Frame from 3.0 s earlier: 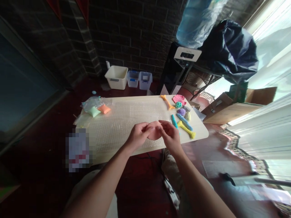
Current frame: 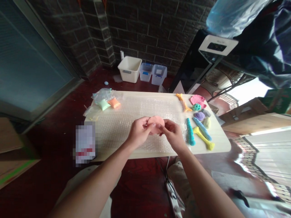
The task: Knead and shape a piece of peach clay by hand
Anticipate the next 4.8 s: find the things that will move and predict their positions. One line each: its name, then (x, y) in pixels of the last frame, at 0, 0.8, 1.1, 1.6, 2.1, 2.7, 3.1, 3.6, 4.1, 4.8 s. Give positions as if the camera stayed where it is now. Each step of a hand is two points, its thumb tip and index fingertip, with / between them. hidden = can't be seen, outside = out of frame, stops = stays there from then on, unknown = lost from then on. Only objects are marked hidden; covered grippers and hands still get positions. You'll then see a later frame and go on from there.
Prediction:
left hand: (158, 124)/(156, 126) (157, 121)/(157, 121) (157, 119)/(156, 122) (157, 119)/(154, 122) (156, 119)/(155, 120) (157, 119)/(156, 121) (158, 119)/(156, 122) (162, 121)/(160, 124) (157, 119)/(156, 122) (157, 118)/(156, 121)
right hand: (157, 125)/(157, 126) (162, 124)/(161, 118) (159, 127)/(158, 118) (158, 129)/(158, 115) (158, 129)/(159, 114) (162, 126)/(161, 114) (161, 126)/(158, 117) (162, 124)/(160, 128) (162, 128)/(161, 115) (156, 133)/(160, 115)

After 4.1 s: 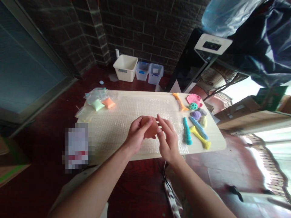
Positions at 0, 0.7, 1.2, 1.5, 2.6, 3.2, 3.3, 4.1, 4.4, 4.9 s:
left hand: (153, 119)/(152, 122) (152, 119)/(152, 122) (154, 121)/(153, 124) (154, 121)/(153, 123) (154, 122)/(154, 123) (152, 120)/(150, 121) (152, 119)/(150, 121) (155, 125)/(155, 123) stops
right hand: (158, 129)/(157, 115) (152, 134)/(156, 115) (156, 132)/(157, 115) (154, 133)/(152, 117) (155, 133)/(153, 117) (151, 136)/(154, 116) (150, 137)/(153, 116) (154, 135)/(154, 116) (153, 135)/(154, 116) (151, 136)/(153, 117)

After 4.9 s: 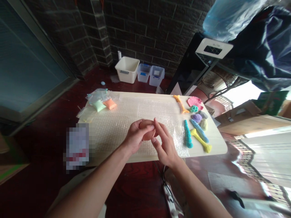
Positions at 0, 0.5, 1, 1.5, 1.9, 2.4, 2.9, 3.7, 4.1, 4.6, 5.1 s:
right hand: (152, 138)/(154, 119) (153, 137)/(153, 119) (153, 138)/(152, 120) (154, 137)/(151, 121) (158, 129)/(155, 123) (159, 127)/(157, 128) (158, 133)/(156, 118) (155, 135)/(152, 119) (160, 129)/(157, 120) (160, 128)/(159, 122) (156, 134)/(155, 119)

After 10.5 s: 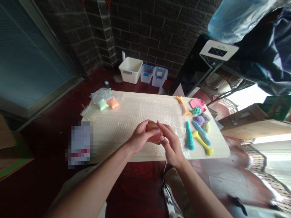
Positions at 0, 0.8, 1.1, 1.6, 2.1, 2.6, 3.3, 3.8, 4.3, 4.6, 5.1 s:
left hand: (162, 130)/(157, 127) (161, 127)/(158, 131) (161, 128)/(158, 132) (161, 129)/(159, 130) (162, 130)/(158, 130) (160, 126)/(155, 124) stops

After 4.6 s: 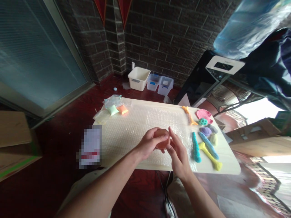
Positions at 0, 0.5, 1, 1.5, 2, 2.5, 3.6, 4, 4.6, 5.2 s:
left hand: (170, 136)/(166, 136) (168, 135)/(164, 136) (171, 138)/(165, 136) (171, 138)/(168, 140) (170, 137)/(167, 139) (169, 136)/(167, 137) (172, 140)/(166, 140) (175, 143)/(166, 139) (172, 136)/(170, 139) (171, 136)/(170, 138)
right hand: (168, 145)/(169, 128) (164, 147)/(169, 129) (169, 145)/(170, 128) (168, 146)/(168, 130) (165, 147)/(169, 129) (164, 148)/(168, 129) (171, 144)/(167, 132) (173, 140)/(169, 133) (173, 141)/(172, 131) (174, 143)/(171, 131)

